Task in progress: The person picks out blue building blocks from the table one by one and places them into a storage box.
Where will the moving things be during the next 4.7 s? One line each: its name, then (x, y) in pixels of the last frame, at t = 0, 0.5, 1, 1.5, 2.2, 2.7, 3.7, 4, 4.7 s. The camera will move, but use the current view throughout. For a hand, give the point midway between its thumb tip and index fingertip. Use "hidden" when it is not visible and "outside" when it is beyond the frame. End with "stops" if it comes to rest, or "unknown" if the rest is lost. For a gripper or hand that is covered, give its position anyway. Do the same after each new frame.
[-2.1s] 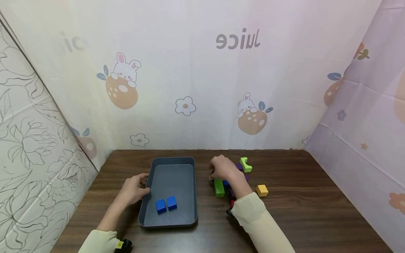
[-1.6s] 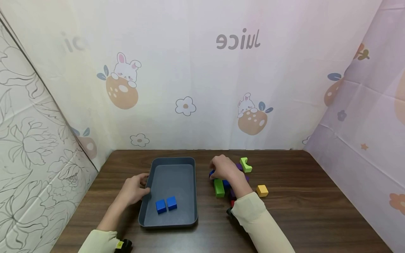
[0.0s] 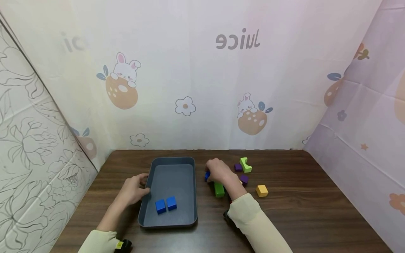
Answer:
blue cube block: (208, 175) (206, 178) (206, 178) (206, 177) (207, 172) (206, 171) (204, 172) (203, 173) (197, 177)
right hand: (212, 177) (211, 180) (212, 181) (212, 180) (211, 175) (210, 175) (208, 175) (206, 176) (201, 180)

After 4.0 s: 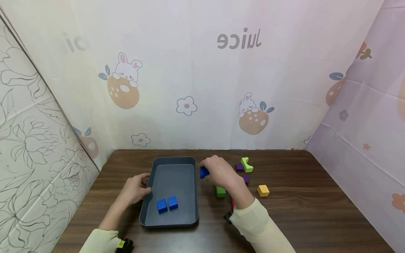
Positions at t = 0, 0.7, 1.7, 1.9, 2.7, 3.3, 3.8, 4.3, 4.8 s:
blue cube block: (204, 172) (198, 176) (193, 181) (193, 181) (190, 185) (187, 190) (182, 195) (181, 199) (180, 201)
right hand: (207, 176) (202, 180) (197, 185) (196, 186) (194, 189) (191, 195) (187, 200) (186, 205) (185, 207)

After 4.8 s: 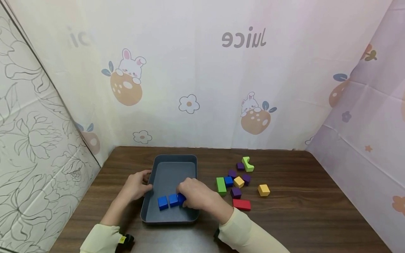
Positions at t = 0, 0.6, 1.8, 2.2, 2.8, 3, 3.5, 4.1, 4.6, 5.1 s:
right hand: (186, 204) (185, 206) (183, 208) (182, 208) (185, 202) (187, 200) (196, 194) (209, 187) (221, 181) (231, 181)

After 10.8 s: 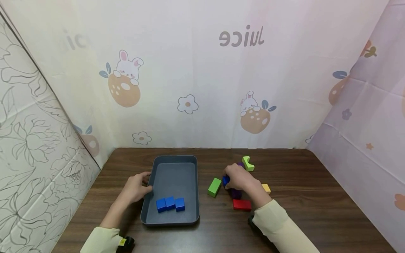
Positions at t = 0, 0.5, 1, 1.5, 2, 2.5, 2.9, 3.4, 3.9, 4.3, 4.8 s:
blue cube block: (226, 181) (225, 181) (226, 181) (227, 178) (227, 175) (225, 177) (224, 177) (221, 178) (216, 180) (209, 181) (202, 181)
right hand: (231, 186) (231, 186) (231, 186) (232, 182) (232, 180) (229, 181) (228, 182) (225, 182) (220, 185) (213, 186) (205, 186)

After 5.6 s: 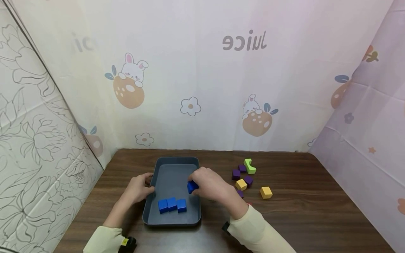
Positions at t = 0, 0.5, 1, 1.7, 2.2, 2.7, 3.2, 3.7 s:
blue cube block: (192, 186) (189, 192) (188, 196) (187, 199) stops
right hand: (196, 192) (194, 198) (193, 202) stops

